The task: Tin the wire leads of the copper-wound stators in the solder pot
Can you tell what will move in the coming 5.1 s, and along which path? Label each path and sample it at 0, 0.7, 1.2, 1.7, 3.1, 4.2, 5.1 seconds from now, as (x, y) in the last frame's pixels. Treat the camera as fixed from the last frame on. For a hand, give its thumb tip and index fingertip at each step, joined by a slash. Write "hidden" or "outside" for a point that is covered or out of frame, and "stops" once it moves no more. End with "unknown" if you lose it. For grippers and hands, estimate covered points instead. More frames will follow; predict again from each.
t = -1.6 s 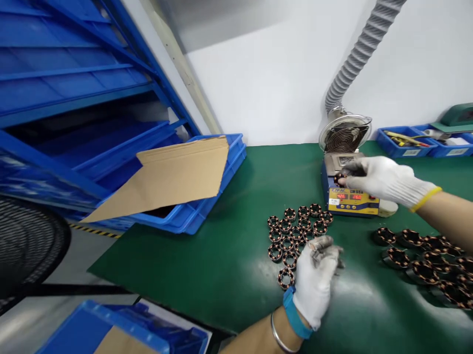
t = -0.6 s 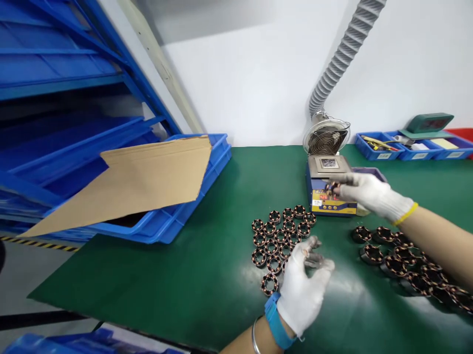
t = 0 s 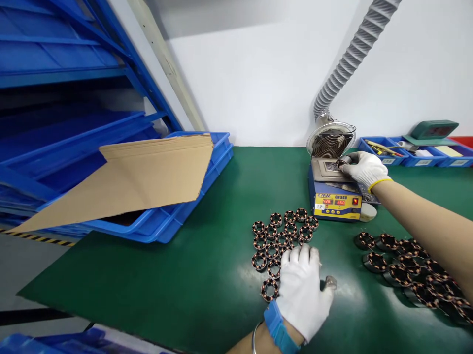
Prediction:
copper-wound stator: (344, 163) (349, 161) (345, 247) (360, 247) stops
copper-wound stator: hidden hidden (307, 257) (348, 295) (340, 293) (346, 296) hidden
left hand: (334, 276)/(318, 249) (331, 276)/(316, 249) (319, 272)/(312, 263) (343, 304)/(351, 299) (345, 307)/(339, 281) (352, 281)/(350, 291) unknown
right hand: (341, 165)/(347, 162) (346, 161)/(351, 161) (349, 241)/(344, 237) (359, 278)/(339, 261) (367, 292)/(355, 283) (374, 305)/(360, 294) (377, 308)/(360, 296)

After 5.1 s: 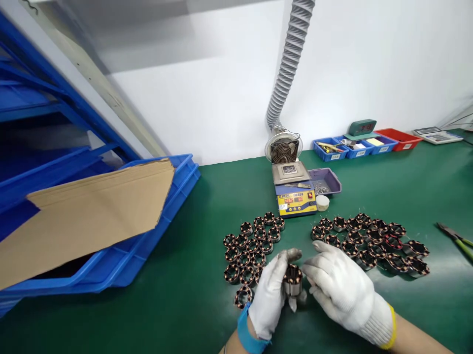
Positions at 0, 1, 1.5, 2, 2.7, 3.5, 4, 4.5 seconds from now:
copper-wound stator: hidden (291, 269) (296, 274) (303, 259) (305, 251) stops
right hand: (317, 277)/(303, 271) (314, 266)/(307, 255) (304, 274)/(298, 252) (309, 266)/(306, 246) (309, 250)/(303, 242) (310, 249)/(302, 239) (304, 260)/(307, 241) (308, 259)/(310, 239)

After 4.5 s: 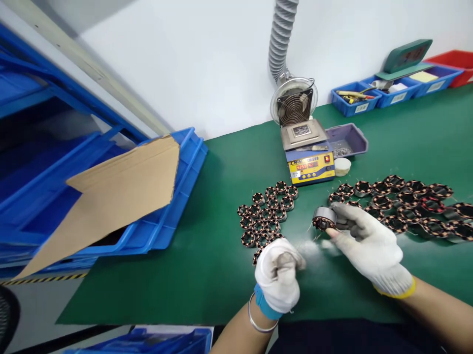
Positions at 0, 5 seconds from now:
copper-wound stator: (324, 219) (309, 119)
left hand: (285, 251)/(296, 267) (324, 246)/(319, 227)
right hand: (326, 227)/(329, 207) (308, 118)/(317, 115)

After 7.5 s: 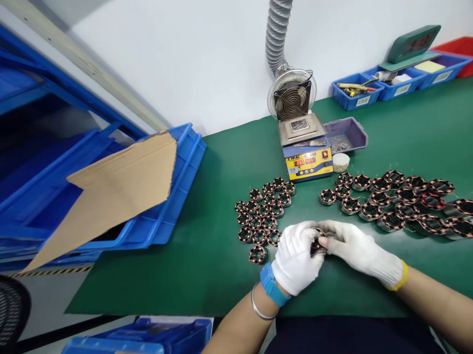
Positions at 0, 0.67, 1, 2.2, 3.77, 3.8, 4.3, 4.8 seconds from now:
copper-wound stator: (319, 242) (323, 232) (325, 225) (323, 226) hidden hidden (293, 101) (277, 192)
left hand: (319, 244)/(318, 234) (323, 246)/(319, 246) (286, 222)/(293, 233) (326, 228)/(319, 242) (323, 260)/(323, 267) (324, 261)/(322, 266) (316, 253)/(316, 247) (297, 214)/(281, 201)
right hand: (319, 236)/(314, 233) (322, 237)/(322, 220) (322, 230)/(324, 218) (322, 229)/(322, 216) unknown

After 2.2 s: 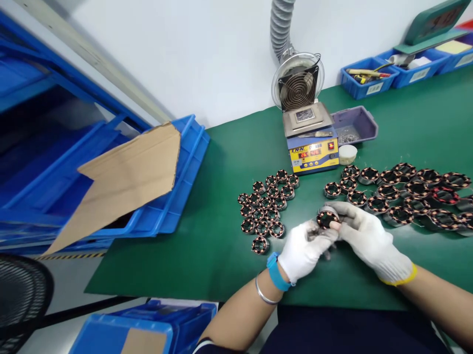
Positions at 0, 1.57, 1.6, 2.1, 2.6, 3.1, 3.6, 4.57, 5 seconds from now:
copper-wound stator: (327, 218) hidden hidden (301, 88) (281, 184) (289, 207) (306, 123) (310, 105) (310, 103)
left hand: (330, 220)/(322, 234) (326, 252)/(325, 259) (327, 253)/(325, 258) (319, 245)/(320, 239) (300, 206)/(284, 193) (278, 209)/(281, 196) (309, 223)/(300, 204) (316, 228)/(299, 207) (317, 229)/(299, 207)

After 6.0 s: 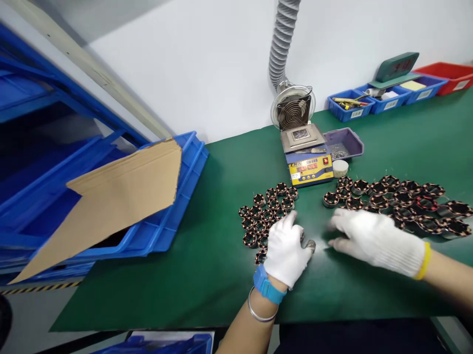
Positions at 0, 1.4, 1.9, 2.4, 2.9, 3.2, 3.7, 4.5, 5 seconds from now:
copper-wound stator: (302, 239) (319, 238) (326, 229) (326, 231) (329, 228) (331, 226) (305, 108) (294, 109) (281, 203)
left hand: (308, 243)/(302, 238) (327, 243)/(316, 219) (324, 243)/(323, 242) (305, 226)/(306, 235) (326, 240)/(321, 250) (286, 226)/(296, 239) (344, 265)/(338, 262) (337, 253)/(330, 238) (294, 212)/(289, 205)
right hand: (332, 245)/(329, 237) (322, 240)/(311, 225) (329, 234)/(324, 216) (328, 233)/(324, 216) (330, 233)/(326, 215) (331, 230)/(328, 213) (302, 117)/(314, 105) (290, 113)/(302, 105) (287, 206)/(285, 188)

